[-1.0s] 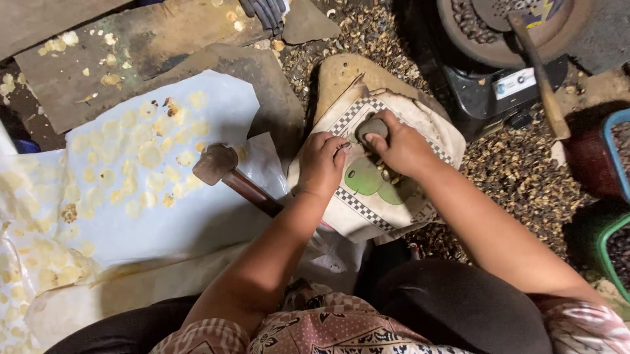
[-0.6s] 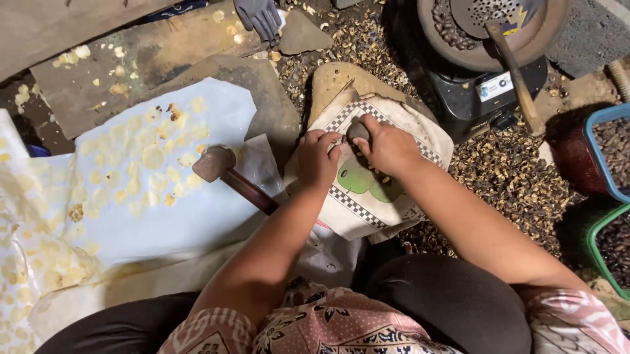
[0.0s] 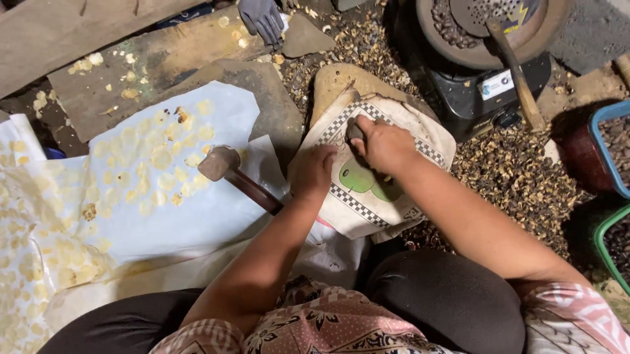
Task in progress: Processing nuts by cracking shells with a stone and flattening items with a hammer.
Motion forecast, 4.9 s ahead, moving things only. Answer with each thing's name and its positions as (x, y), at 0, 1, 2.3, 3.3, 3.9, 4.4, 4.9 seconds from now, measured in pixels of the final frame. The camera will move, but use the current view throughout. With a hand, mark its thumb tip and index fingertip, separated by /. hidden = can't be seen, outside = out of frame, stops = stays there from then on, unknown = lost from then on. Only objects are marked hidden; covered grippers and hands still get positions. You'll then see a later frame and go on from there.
round grey stone: (355, 131) (351, 130) (396, 131) stops
handful of pale nut kernels: hidden hidden (393, 168) hidden (354, 147) (354, 146) (341, 157)
left hand: (332, 155)/(331, 148) (353, 195)/(356, 187) (371, 133)/(378, 117) (352, 148)/(353, 141) (334, 144)/(341, 145) (353, 145)/(347, 139) (321, 139)/(325, 150)
right hand: (355, 141)/(361, 126) (349, 142)/(350, 117) (469, 35)/(461, 41) (394, 167)/(388, 159) (408, 152)/(406, 148) (397, 177)/(397, 173) (359, 155)/(363, 153)

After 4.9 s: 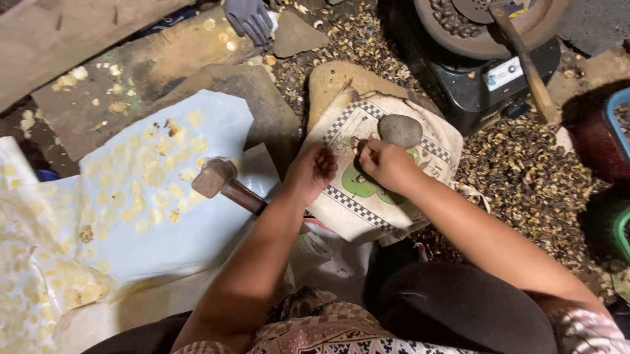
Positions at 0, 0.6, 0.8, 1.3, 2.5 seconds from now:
short-handled hammer: (229, 188) (229, 188) (229, 188) (229, 188) (207, 161)
handful of pale nut kernels: (343, 161) (328, 175) (337, 178) (87, 101) hidden
left hand: (321, 144)/(326, 156) (324, 158)/(337, 156) (333, 160)/(348, 155) (118, 90)/(136, 74) (178, 158)/(173, 141)
right hand: (362, 159)/(366, 157) (362, 149)/(361, 140) (358, 166)/(354, 165) (284, 181)/(282, 163) (208, 168)/(224, 160)

